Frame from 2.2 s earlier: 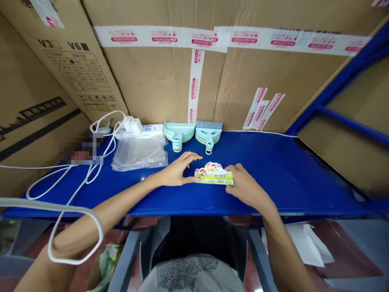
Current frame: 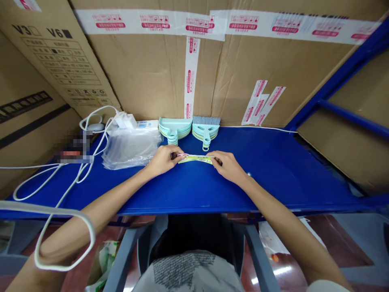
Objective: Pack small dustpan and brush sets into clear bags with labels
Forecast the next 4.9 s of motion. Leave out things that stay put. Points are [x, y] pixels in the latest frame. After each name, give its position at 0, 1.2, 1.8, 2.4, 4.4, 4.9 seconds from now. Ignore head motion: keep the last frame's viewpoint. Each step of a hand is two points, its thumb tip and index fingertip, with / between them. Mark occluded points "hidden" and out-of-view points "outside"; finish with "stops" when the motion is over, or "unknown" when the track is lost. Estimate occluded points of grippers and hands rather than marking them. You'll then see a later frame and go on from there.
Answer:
yellow-green label cards: [196, 159] [199, 162] [223, 156] [240, 166] [241, 170] [241, 170]
left hand: [185, 156]/[183, 157] [190, 164]/[191, 166] [190, 161]/[192, 149] [185, 154]/[188, 147] [139, 144]/[127, 141] unknown
right hand: [211, 158]/[205, 158] [205, 165]/[203, 159] [225, 166]/[228, 162] [238, 172]/[243, 168] [132, 156]/[140, 140] [132, 173]/[128, 149]

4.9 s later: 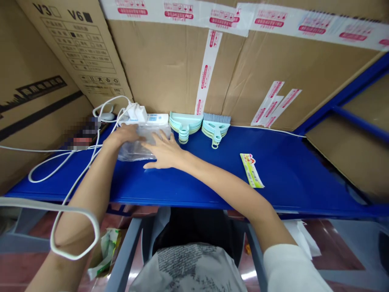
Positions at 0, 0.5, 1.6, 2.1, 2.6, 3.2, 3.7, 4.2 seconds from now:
right hand: [144, 165]/[140, 142] [141, 164]/[137, 155] [153, 138]/[163, 125] [153, 145]/[164, 127] [152, 160]/[151, 144] [253, 121]/[260, 132] [222, 145]/[222, 148] [219, 152]/[213, 147]

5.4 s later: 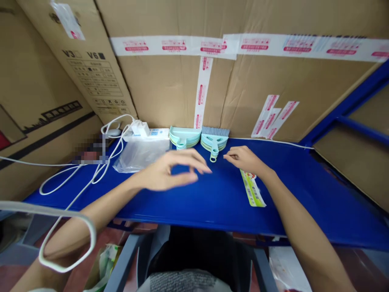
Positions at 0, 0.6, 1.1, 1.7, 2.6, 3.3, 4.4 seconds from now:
right hand: [224, 155]/[230, 163] [235, 147]/[238, 155] [237, 144]/[243, 154] [235, 145]/[238, 153] [238, 146]/[238, 149] stops

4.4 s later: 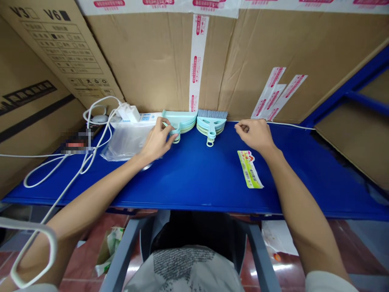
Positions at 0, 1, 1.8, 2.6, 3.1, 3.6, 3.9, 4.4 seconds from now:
yellow-green label cards: [250, 169] [250, 169] [250, 169] [250, 169] [250, 169] [250, 170] [253, 173] [259, 179]
small light blue dustpan: [179, 120] [208, 127] [196, 165] [174, 166] [174, 166] [177, 164] stops
small light blue dustpan: hidden [210, 130] [215, 179] [222, 170] stops
left hand: [176, 135]/[174, 133] [186, 162]/[191, 163] [197, 176]/[206, 152] [181, 177]/[190, 158] [184, 169]/[191, 160] [186, 162]/[192, 155] stops
right hand: [236, 127]/[236, 132] [227, 116]/[223, 109] [210, 151]/[212, 159] [227, 166]/[220, 152] [221, 163]/[217, 153] [250, 161]/[245, 154] [254, 159]/[248, 156] [260, 161]/[252, 159]

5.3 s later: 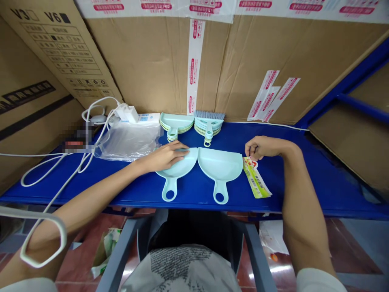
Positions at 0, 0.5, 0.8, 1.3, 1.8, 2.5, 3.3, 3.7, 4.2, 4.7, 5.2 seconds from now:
small light blue hand brush: [208, 122] [208, 122] [208, 122] [208, 122] [208, 122] [208, 122] [208, 122] [207, 123] [235, 91] [257, 89] [258, 88]
small light blue hand brush: hidden hidden hidden hidden hidden hidden hidden hidden [203, 125] [209, 122] [207, 108]
right hand: [255, 160]/[250, 157] [245, 156]/[247, 152] [223, 167]/[219, 151] [224, 164]/[213, 149] [224, 164]/[215, 149] [225, 163]/[215, 150] [211, 136]/[212, 136] [210, 129]/[213, 130] [279, 97]/[275, 104] [285, 99]/[281, 114] [289, 98]/[283, 112]

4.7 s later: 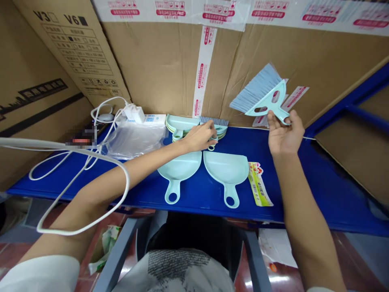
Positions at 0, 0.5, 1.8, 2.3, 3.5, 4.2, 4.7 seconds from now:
small light blue hand brush: [265, 97] [266, 96] [229, 124] [224, 126] [266, 136] [225, 168] [226, 168]
small light blue hand brush: [215, 127] [214, 114] [181, 123] [186, 125] hidden [175, 165] [176, 164]
left hand: [215, 142]/[214, 138] [207, 96]/[203, 101] [153, 112]/[156, 119] [156, 116]/[159, 123] unknown
right hand: [294, 109]/[289, 123] [297, 108]/[291, 121] [251, 114]/[252, 124] [244, 118]/[248, 127] [302, 160]/[312, 183] [223, 204]/[222, 186] [236, 197]/[221, 184]

